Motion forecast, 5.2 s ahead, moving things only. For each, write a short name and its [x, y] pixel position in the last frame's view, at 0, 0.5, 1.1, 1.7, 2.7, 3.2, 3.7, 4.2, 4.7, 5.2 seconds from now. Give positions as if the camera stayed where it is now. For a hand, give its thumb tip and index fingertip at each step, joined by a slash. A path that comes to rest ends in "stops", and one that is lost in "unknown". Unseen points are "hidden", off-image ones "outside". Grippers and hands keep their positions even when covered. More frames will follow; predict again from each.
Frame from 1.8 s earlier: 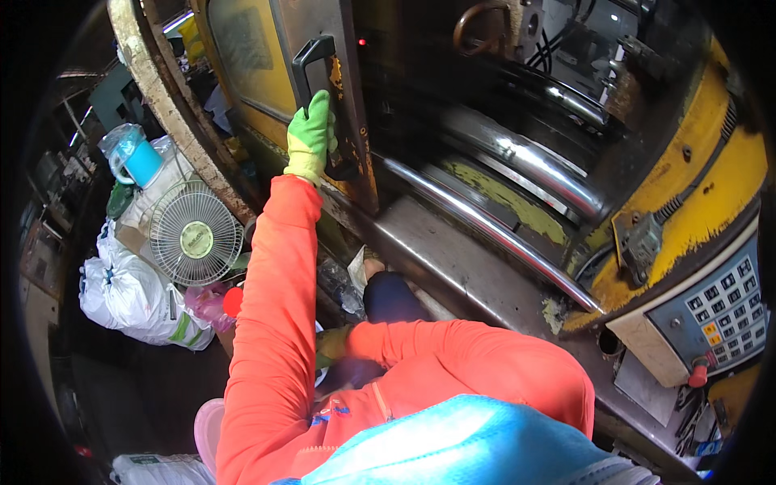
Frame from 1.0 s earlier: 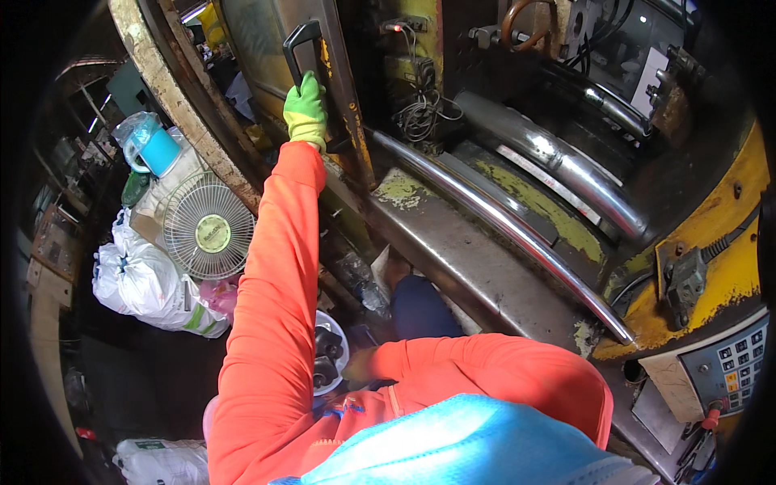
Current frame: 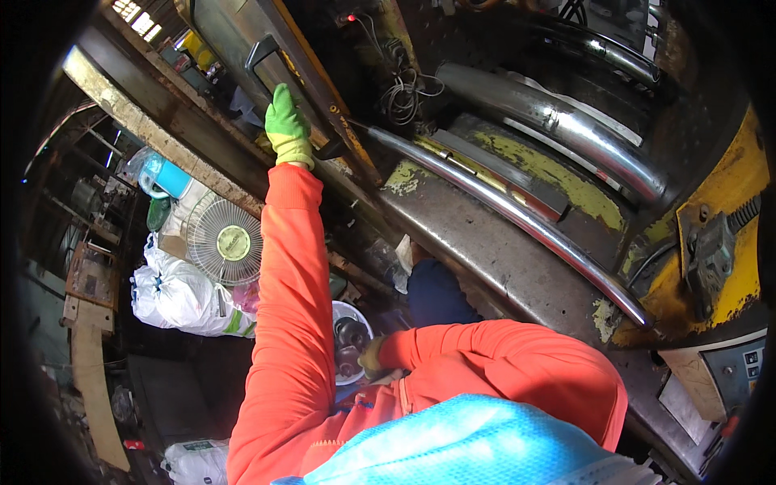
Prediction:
yellow and brown sliding machine door with window: [242, 58] [300, 81] [455, 139] [565, 114] [563, 94] [566, 105] [565, 106] [570, 107] [570, 112] [530, 155]
left hand: [280, 86]/[293, 99] [377, 136]/[382, 145] [599, 318]/[593, 317] [662, 358]/[632, 330] [665, 357]/[623, 332] [664, 358]/[624, 334] [663, 358]/[623, 334] [665, 360]/[624, 334] [640, 373]/[642, 325] [329, 402]/[331, 388]
right hand: [375, 376]/[373, 370] [384, 370]/[382, 363] [472, 321]/[472, 312] [614, 283]/[614, 275] [605, 290]/[607, 285] [603, 291]/[605, 287] [603, 292]/[605, 289] [603, 293]/[605, 290] [558, 300]/[561, 297] [347, 253]/[347, 245]

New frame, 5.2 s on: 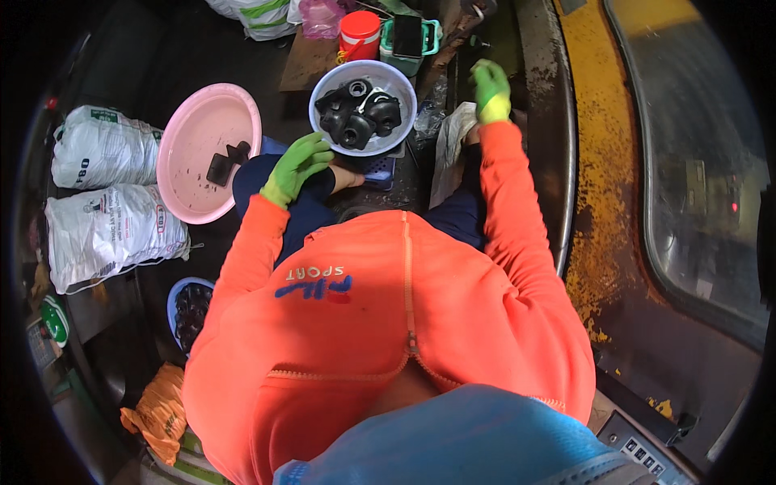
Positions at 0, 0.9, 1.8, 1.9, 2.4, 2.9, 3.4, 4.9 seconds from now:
black plastic part with square flange and round neck: [333, 110] [337, 108] [365, 123] [371, 126] [396, 149] [398, 173] [417, 149] [401, 196]
small dark trimming knife: hidden [486, 78] [414, 168] hidden hidden hidden hidden hidden
left hand: [314, 153]/[327, 141] [330, 128]/[336, 110] [385, 140]/[371, 101] [391, 144]/[378, 103] [415, 168]/[406, 127] [404, 207]/[421, 170] [391, 178]/[435, 125] [386, 229]/[430, 202]
right hand: [476, 70]/[476, 65] [478, 67]/[478, 65] [410, 134]/[397, 135] [397, 153]/[388, 140] [370, 153]/[373, 117] [387, 203]/[371, 161] [382, 170]/[386, 120] [387, 200]/[375, 159]

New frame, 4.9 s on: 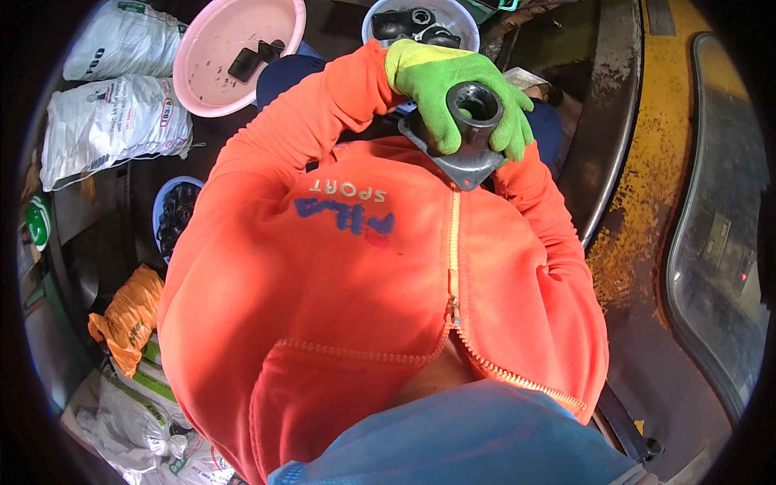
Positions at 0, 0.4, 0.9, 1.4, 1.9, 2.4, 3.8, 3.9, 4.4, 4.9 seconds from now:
black plastic part with square flange and round neck: [468, 124] [501, 69] [486, 77] [477, 82] [465, 122] [492, 68] [487, 98] [481, 110] [465, 95] [442, 25]
left hand: [443, 153]/[497, 140] [507, 104]/[528, 50] [506, 107]/[524, 61] [487, 116]/[512, 79] [458, 154]/[502, 131] [510, 95]/[522, 49] [490, 126]/[542, 91] [478, 145]/[527, 112] [446, 102]/[514, 91] [476, 33]/[475, 9]
right hand: [439, 127]/[442, 79] [475, 68]/[489, 33] [447, 88]/[462, 37] [440, 108]/[443, 54] [436, 125]/[434, 81] [463, 63]/[476, 31] [438, 137]/[450, 66] [434, 158]/[441, 78] [479, 85]/[446, 125] [530, 61]/[498, 47]

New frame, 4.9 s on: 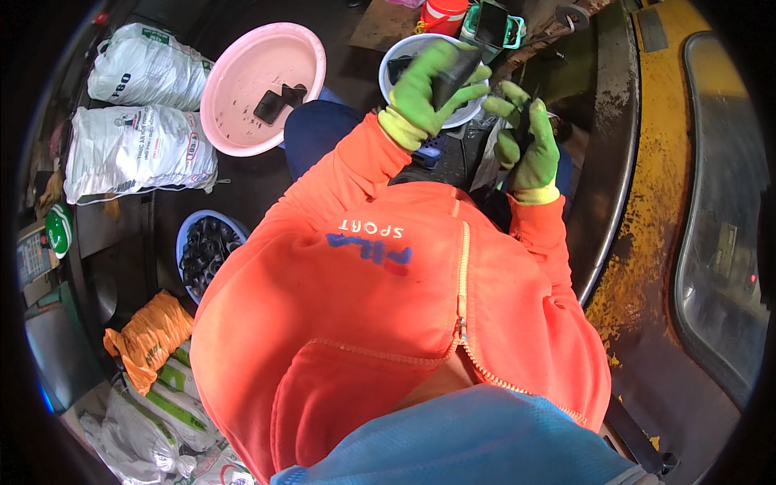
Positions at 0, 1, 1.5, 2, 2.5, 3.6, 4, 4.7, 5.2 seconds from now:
black plastic part with square flange and round neck: [451, 75] [437, 109] [444, 91] [454, 89] [460, 101] [434, 89] [441, 81] [236, 122] hidden
small dark trimming knife: [521, 131] [482, 106] [481, 106] [478, 136] [504, 93] [471, 107] [468, 108] [496, 128] [505, 141]
left hand: [481, 83]/[479, 57] [431, 72]/[465, 71] [437, 79]/[466, 43] [460, 112]/[464, 51] [463, 139]/[434, 32] [426, 83]/[453, 35] [438, 102]/[450, 33] [230, 131]/[225, 118] [262, 246]/[254, 250]
right hand: [532, 103]/[503, 91] [488, 117]/[482, 97] [481, 120]/[474, 105] [485, 118]/[458, 128] [490, 101]/[474, 85] [471, 120]/[465, 99] [468, 116]/[455, 106] [493, 74]/[483, 80] [494, 98]/[480, 103]

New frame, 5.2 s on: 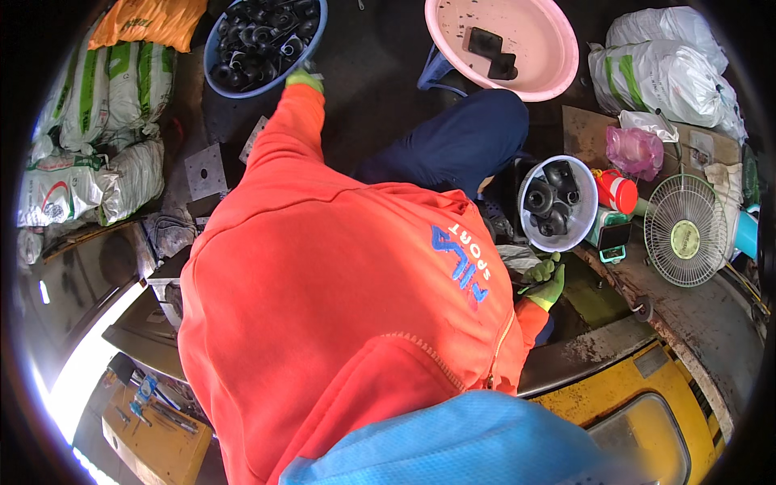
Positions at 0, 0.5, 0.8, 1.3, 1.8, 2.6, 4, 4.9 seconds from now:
black plastic part with square flange and round neck: [538, 198] [538, 198] [538, 198] [537, 196] [570, 264] [578, 298] [578, 301] [584, 302]
small dark trimming knife: [533, 285] [522, 298] [513, 288] [525, 276] [531, 291] hidden hidden hidden
left hand: [317, 77]/[308, 70] [367, 81]/[368, 81] [469, 54]/[470, 50] [529, 205]/[541, 192] [563, 271]/[590, 269] [565, 312]/[592, 311] [563, 310]/[588, 315] [570, 319]/[598, 311]
right hand: [565, 265]/[557, 255] [555, 277]/[548, 269] [547, 284]/[542, 273] [546, 272]/[543, 262] [572, 280]/[570, 268] [566, 279]/[592, 274] [549, 275]/[585, 272] [571, 277]/[592, 271]

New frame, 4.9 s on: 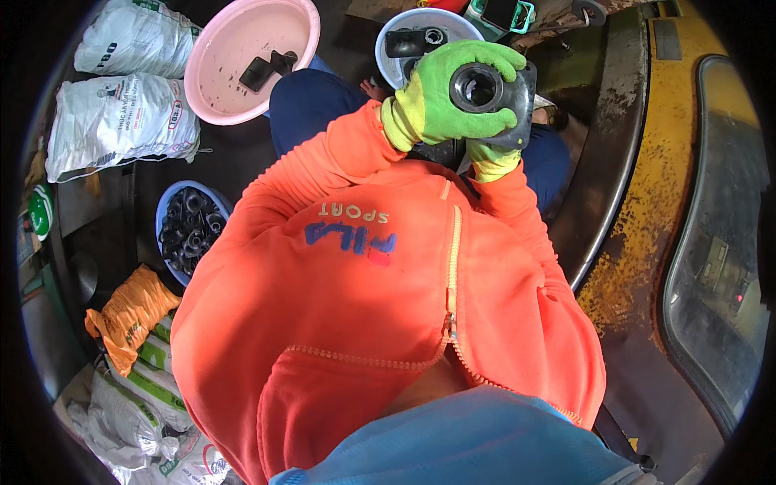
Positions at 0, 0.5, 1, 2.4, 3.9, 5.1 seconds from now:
black plastic part with square flange and round neck: [485, 97] [473, 128] [483, 96] [498, 95] [437, 39] [429, 73]
small dark trimming knife: hidden hidden hidden hidden [501, 118] [471, 84]
left hand: [504, 124]/[510, 81] [473, 163]/[502, 131] [480, 129]/[522, 82] [491, 121]/[519, 68] [439, 21]/[481, 24] [425, 81]/[448, 45]
right hand: [465, 94]/[474, 62] [449, 148]/[447, 107] [471, 97]/[465, 57] [485, 97]/[488, 57] [524, 87]/[479, 80] [476, 100]/[475, 78]

